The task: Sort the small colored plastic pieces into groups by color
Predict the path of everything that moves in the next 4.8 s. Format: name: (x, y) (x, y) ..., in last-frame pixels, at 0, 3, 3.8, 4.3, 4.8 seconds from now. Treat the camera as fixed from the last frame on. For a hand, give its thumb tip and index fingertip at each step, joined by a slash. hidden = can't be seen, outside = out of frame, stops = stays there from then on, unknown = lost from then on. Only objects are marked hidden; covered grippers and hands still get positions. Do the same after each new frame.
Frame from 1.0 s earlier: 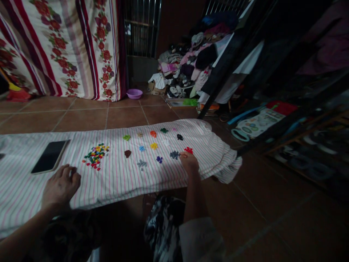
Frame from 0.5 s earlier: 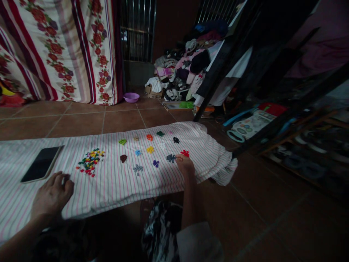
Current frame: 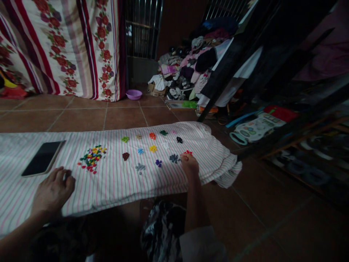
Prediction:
left hand: (64, 183)/(70, 182) (69, 176)/(70, 172) stops

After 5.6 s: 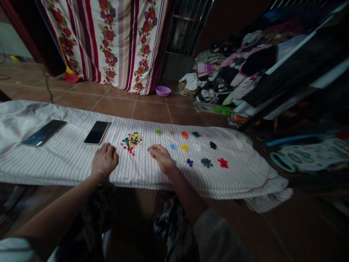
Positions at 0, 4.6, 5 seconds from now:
right hand: (149, 150)/(151, 149) (207, 156)/(205, 152) (175, 144)/(173, 141)

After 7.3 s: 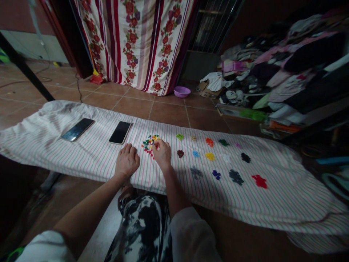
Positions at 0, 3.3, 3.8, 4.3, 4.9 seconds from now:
small dark gray plastic piece: (154, 144) (240, 175) hidden hidden hidden
right hand: (155, 146)/(153, 145) (244, 178)/(238, 173) (202, 157)/(197, 154) (161, 151)/(156, 150) (147, 145)/(144, 147)

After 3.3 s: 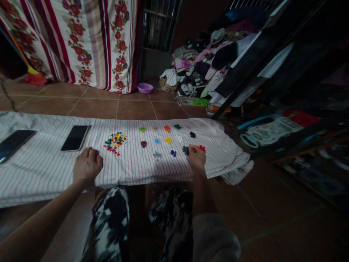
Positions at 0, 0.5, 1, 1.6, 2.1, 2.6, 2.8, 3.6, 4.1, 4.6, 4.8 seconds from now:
small light gray plastic piece: hidden hidden hidden (108, 142) (119, 137) (146, 140) (160, 141) (159, 155) hidden hidden hidden
right hand: (191, 149)/(188, 147) (159, 141)/(156, 140) (124, 145)/(119, 145) (111, 143)/(108, 146) (122, 140)/(119, 139) (146, 141)/(146, 142) (160, 143)/(160, 142) (163, 160)/(159, 154) (164, 158)/(161, 154) (153, 150)/(147, 147) (136, 147)/(128, 142)

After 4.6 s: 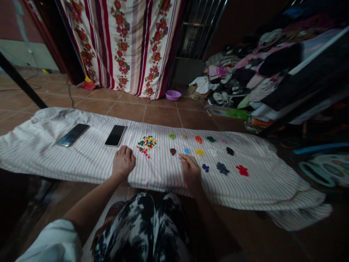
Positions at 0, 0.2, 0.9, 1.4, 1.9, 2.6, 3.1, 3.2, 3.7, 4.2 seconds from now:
small tan plastic piece: hidden hidden hidden hidden (149, 143) (156, 146) (166, 155) (169, 155) (188, 149) (187, 139)
right hand: (186, 161)/(179, 156) (166, 155)/(158, 148) (157, 153)/(149, 149) (149, 144)/(148, 146) (150, 144)/(148, 145) (157, 145)/(158, 145) (166, 153)/(167, 154) (168, 154)/(169, 155) (187, 148)/(187, 149) (189, 138)/(188, 137)

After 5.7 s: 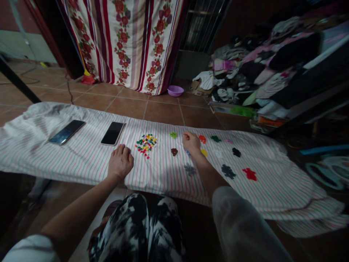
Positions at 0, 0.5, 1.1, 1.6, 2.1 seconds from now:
small dark plastic piece: hidden hidden (146, 142) (147, 141) (155, 142)
right hand: (186, 138)/(182, 135) (158, 140)/(156, 141) (148, 144)/(147, 144) (149, 143)/(148, 142) (157, 145)/(154, 142)

